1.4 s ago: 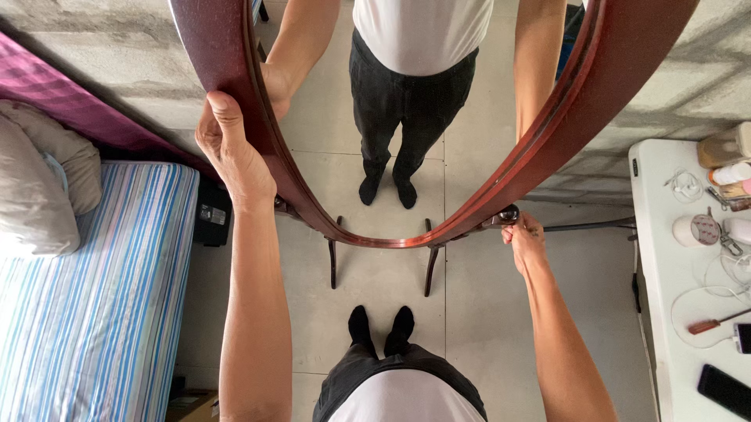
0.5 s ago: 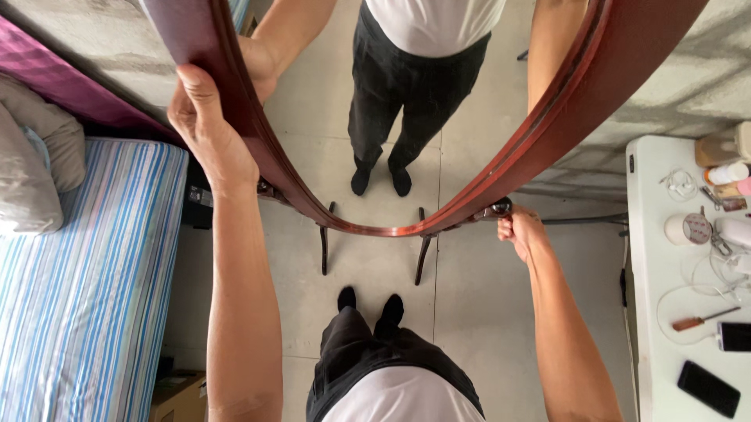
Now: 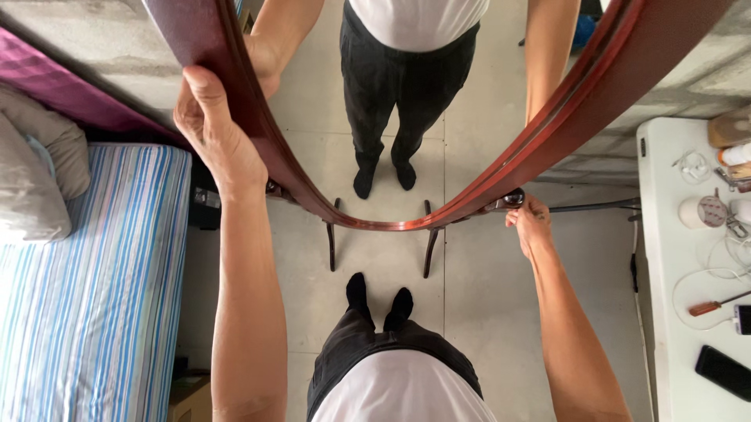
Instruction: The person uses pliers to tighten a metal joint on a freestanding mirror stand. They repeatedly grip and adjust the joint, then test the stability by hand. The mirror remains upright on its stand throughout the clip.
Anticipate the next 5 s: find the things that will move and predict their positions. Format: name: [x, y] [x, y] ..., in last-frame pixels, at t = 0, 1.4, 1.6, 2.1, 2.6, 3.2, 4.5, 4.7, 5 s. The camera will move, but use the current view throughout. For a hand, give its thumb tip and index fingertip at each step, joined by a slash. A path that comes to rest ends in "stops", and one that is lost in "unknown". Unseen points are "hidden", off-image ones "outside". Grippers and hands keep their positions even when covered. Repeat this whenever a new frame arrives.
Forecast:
oval wooden-framed mirror: [405, 108] [402, 115] [401, 114] [401, 113] [402, 113] [425, 112] [451, 103] stops
left hand: [188, 78]/[231, 101] [183, 69]/[225, 103] [179, 71]/[222, 104] [176, 74]/[218, 108] [178, 84]/[214, 112] [247, 86]/[247, 55] [285, 175]/[294, 185] stops
right hand: [521, 191]/[512, 207] [518, 195]/[511, 211] [516, 194]/[509, 212] [513, 193]/[510, 212] [525, 206]/[518, 213] [668, 126]/[643, 90] [682, 41]/[646, 40] [680, 46]/[648, 45] [689, 45]/[655, 45]

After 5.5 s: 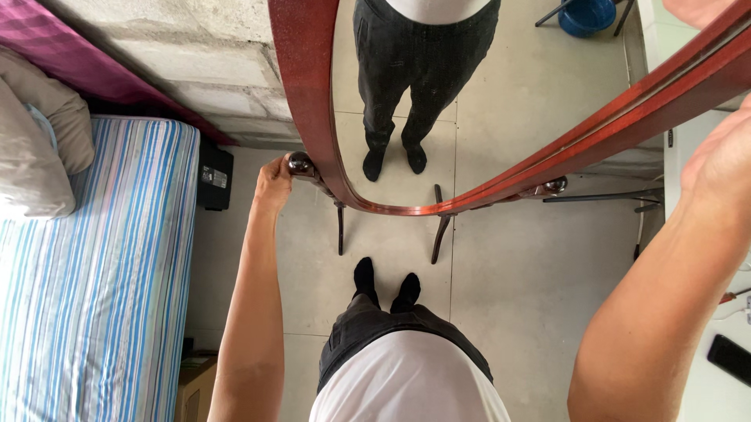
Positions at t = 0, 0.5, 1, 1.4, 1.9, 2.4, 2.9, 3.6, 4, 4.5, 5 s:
oval wooden-framed mirror: [469, 94] [472, 94] [466, 99] [467, 96] [456, 103] [439, 97] [435, 104] [435, 100] [428, 99] [425, 96] [418, 95]
left hand: [290, 154]/[299, 170] [289, 158]/[296, 173] [287, 159]/[298, 166] [290, 158]/[296, 173] [238, 72]/[273, 93] [254, 110]/[263, 94] [246, 108]/[252, 128] [232, 107]/[252, 123] [214, 94]/[244, 120] [204, 104]/[233, 137] [202, 94]/[231, 129]
right hand: [749, 44]/[709, 41] outside/[715, 43] outside/[729, 44] outside/[741, 45] outside [588, 173]/[574, 181] [539, 205]/[543, 221] [551, 197]/[535, 210] [551, 198]/[545, 216] [548, 199]/[550, 221] [551, 196]/[538, 219]

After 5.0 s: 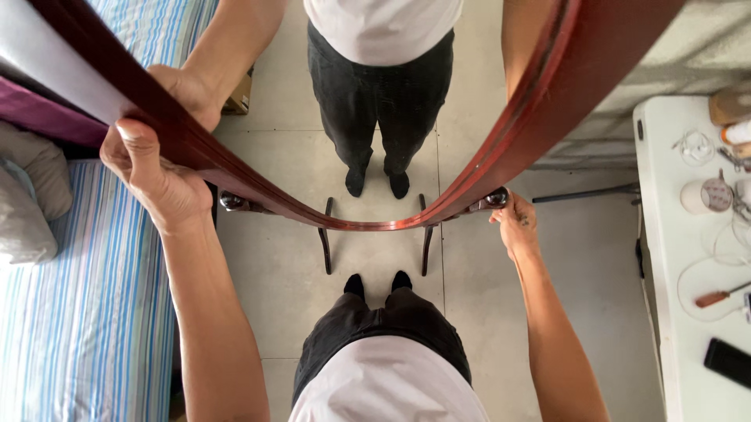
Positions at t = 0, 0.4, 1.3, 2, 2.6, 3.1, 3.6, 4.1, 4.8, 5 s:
oval wooden-framed mirror: [346, 103] [365, 99] [374, 101] [364, 104] [353, 114] [357, 112] [356, 116] [358, 119] [369, 120] [368, 117]
left hand: [120, 123]/[161, 152] [102, 111]/[140, 143] [147, 126]/[171, 156] [143, 140]/[177, 158] [107, 138]/[154, 165] [89, 93]/[138, 123] [129, 132]/[161, 161] [142, 167]/[173, 199] [113, 132]/[155, 162] [111, 143]/[162, 158]

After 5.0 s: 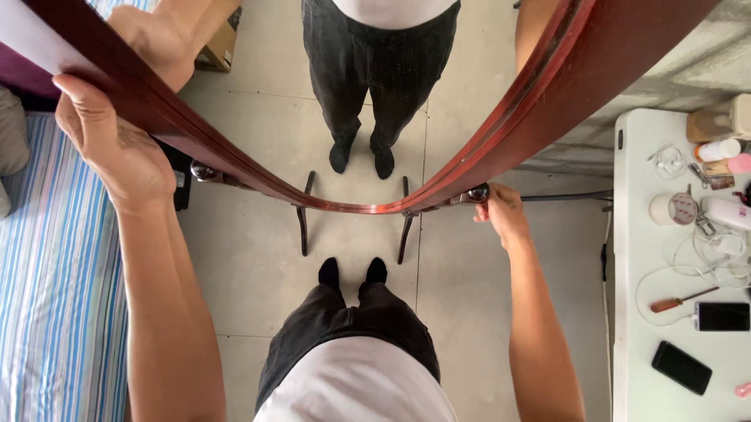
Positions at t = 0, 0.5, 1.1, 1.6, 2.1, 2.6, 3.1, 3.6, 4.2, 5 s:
oval wooden-framed mirror: [352, 94] [371, 100] [373, 102] [356, 105] [357, 104] [355, 104] [343, 106] [348, 105] [361, 108] [351, 96]
left hand: [65, 90]/[125, 115] [120, 100]/[161, 83] [130, 106]/[165, 76] [104, 100]/[154, 97] [103, 102]/[150, 94] [91, 108]/[143, 114] [87, 107]/[139, 118] [77, 93]/[131, 106] [74, 70]/[123, 64] [143, 92]/[164, 63]
right hand: [485, 184]/[481, 203] [489, 203]/[489, 212] [494, 188]/[487, 208] [489, 190]/[485, 209] [485, 193]/[494, 209] [489, 185]/[483, 205] [487, 186]/[480, 204] [486, 183]/[476, 203] [485, 188]/[473, 203] [491, 185]/[486, 202]

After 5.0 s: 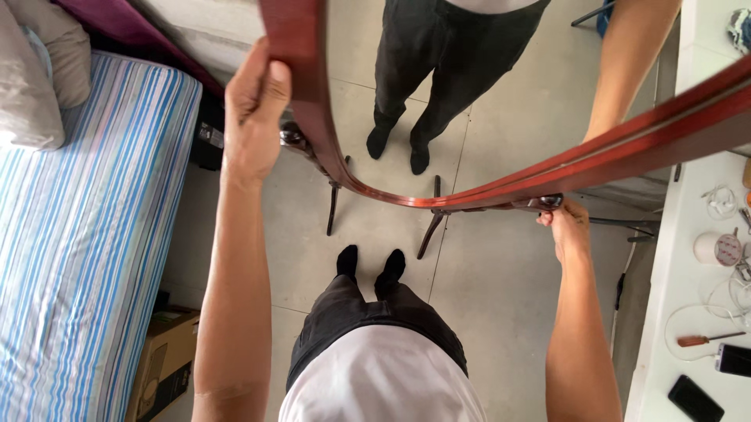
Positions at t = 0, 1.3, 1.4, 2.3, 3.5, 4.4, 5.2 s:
oval wooden-framed mirror: [481, 94] [496, 94] [487, 96] [355, 47] [396, 163] stops
left hand: [282, 70]/[297, 43] [308, 86]/[296, 43] [303, 86]/[288, 48] [312, 121]/[271, 82] [579, 315]/[585, 272] outside/[739, 410] outside
right hand: [551, 196]/[543, 211] [556, 192]/[548, 210] [557, 192]/[549, 209] [558, 221]/[553, 213] [665, 361]/[660, 348] outside outside

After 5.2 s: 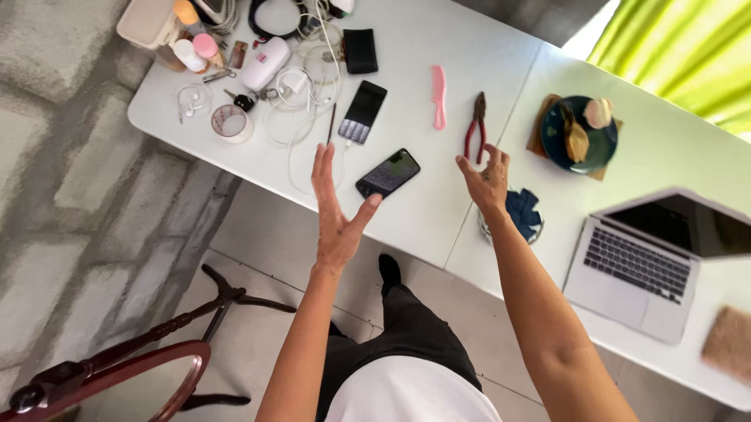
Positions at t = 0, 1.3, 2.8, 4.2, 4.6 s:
red-handled pliers: [478, 125] [480, 131] [114, 343] [121, 330] [131, 325]
left hand: [382, 198]/[330, 145] [362, 139]/[304, 102] outside outside unknown
right hand: [459, 158]/[485, 145] [475, 143]/[483, 145] [134, 358]/[145, 354] [121, 346]/[137, 334] [131, 339]/[142, 333]

